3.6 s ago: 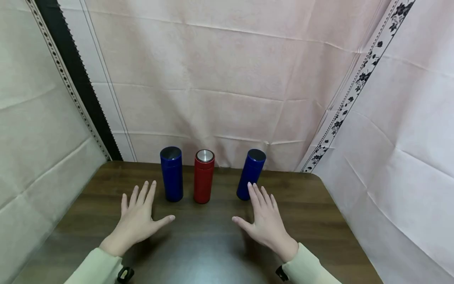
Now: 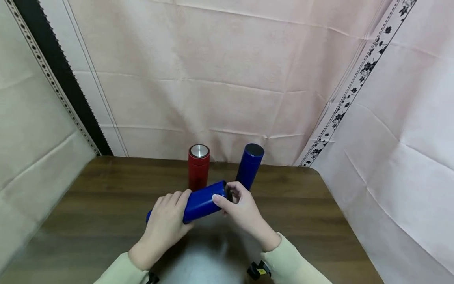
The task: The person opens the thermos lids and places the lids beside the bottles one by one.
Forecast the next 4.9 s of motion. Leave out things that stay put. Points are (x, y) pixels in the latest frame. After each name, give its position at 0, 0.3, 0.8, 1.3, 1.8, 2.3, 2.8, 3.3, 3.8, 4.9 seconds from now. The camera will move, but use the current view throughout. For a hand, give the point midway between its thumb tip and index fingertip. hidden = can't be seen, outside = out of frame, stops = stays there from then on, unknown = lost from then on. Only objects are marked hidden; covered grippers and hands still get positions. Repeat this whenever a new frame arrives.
blue thermos bottle: (187, 208) (191, 211) (191, 212) (193, 218) (192, 210) (184, 209) (183, 212) (184, 217) (182, 211) (193, 210)
blue thermos lid: (221, 192) (219, 195) (220, 194) (219, 198) (221, 193) (221, 199) (219, 203) (217, 207) (221, 205) (230, 206)
left hand: (192, 208) (189, 213) (190, 214) (193, 219) (191, 211) (189, 209) (188, 211) (188, 219) (189, 211) (199, 210)
right hand: (218, 191) (213, 194) (213, 195) (211, 199) (214, 192) (215, 195) (213, 200) (210, 207) (218, 200) (226, 205)

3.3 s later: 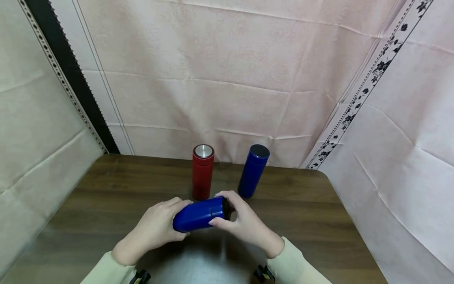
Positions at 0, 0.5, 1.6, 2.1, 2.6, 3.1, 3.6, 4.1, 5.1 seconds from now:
blue thermos bottle: (187, 218) (184, 211) (196, 211) (191, 208) (191, 214) (189, 209) stops
blue thermos lid: (220, 209) (224, 207) (233, 208) (230, 206) (227, 211) (230, 208) (227, 208) stops
left hand: (190, 219) (192, 211) (202, 211) (197, 208) (198, 213) (196, 210) stops
right hand: (213, 208) (221, 202) (229, 207) (225, 201) (221, 210) (226, 201) (224, 207) stops

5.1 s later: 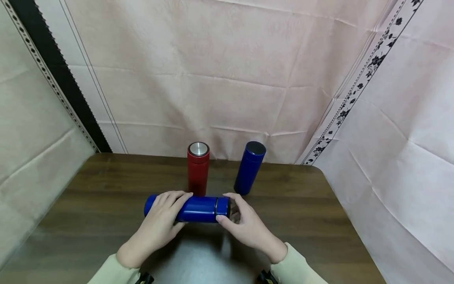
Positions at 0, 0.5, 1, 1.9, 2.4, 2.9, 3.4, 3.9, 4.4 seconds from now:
blue thermos bottle: (182, 208) (181, 208) (181, 209) (181, 210) (181, 211) (180, 212) (177, 214) (177, 214) (173, 200)
right hand: (219, 207) (219, 205) (221, 206) (223, 202) (220, 208) (221, 210) (218, 217) (221, 215) (218, 208)

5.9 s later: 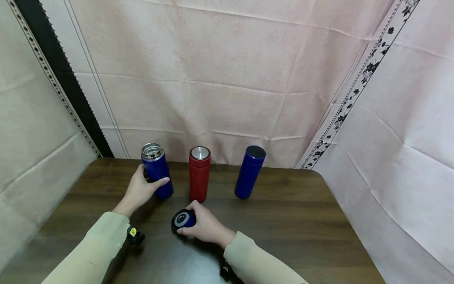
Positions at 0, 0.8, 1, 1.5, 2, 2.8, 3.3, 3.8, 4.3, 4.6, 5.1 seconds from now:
red thermos bottle: (199, 181) (199, 181) (199, 181) (199, 181) (199, 181) (199, 181) (199, 181) (199, 181) (200, 181) (201, 184) (205, 189)
red thermos lid with silver top: (200, 155) (200, 155) (200, 155) (200, 155) (200, 155) (200, 155) (200, 155) (200, 156) (203, 156) (204, 159) (209, 167)
left hand: (157, 169) (159, 169) (159, 169) (159, 169) (156, 170) (163, 179) (183, 179) (195, 172) (201, 171) (202, 174) (205, 181)
right hand: (181, 220) (174, 224) (175, 224) (174, 225) (186, 212) (216, 184) (216, 168) (201, 157) (198, 156) (199, 159) (205, 167)

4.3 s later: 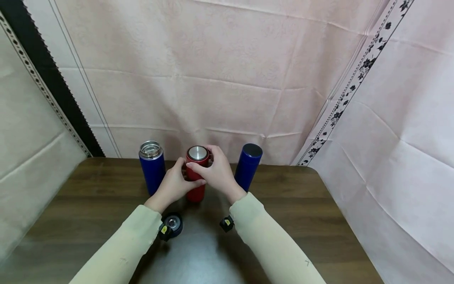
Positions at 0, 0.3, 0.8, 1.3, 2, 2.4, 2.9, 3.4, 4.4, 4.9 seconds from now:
red thermos bottle: (196, 181) (196, 184) (200, 188) (204, 187) (179, 203) (173, 199) (170, 195) (177, 199) (187, 215) (176, 204)
red thermos lid with silver top: (198, 155) (199, 158) (204, 166) (222, 178) (223, 204) (216, 202) (216, 205) (222, 205) (216, 211) (220, 205)
left hand: (196, 171) (198, 173) (201, 181) (206, 188) (195, 204) (188, 199) (188, 200) (195, 203) (196, 214) (194, 205)
right hand: (193, 155) (195, 158) (201, 167) (220, 181) (223, 207) (221, 201) (214, 197) (215, 200) (210, 210) (212, 205)

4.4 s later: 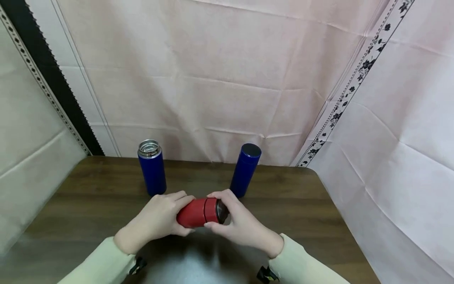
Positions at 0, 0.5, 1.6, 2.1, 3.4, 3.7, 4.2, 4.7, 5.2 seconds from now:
red thermos bottle: (185, 214) (174, 203) stops
left hand: (193, 213) (192, 204) stops
right hand: (207, 209) (209, 204) (216, 206) (214, 207) (210, 206) (214, 201) (213, 206) (215, 204) (212, 209)

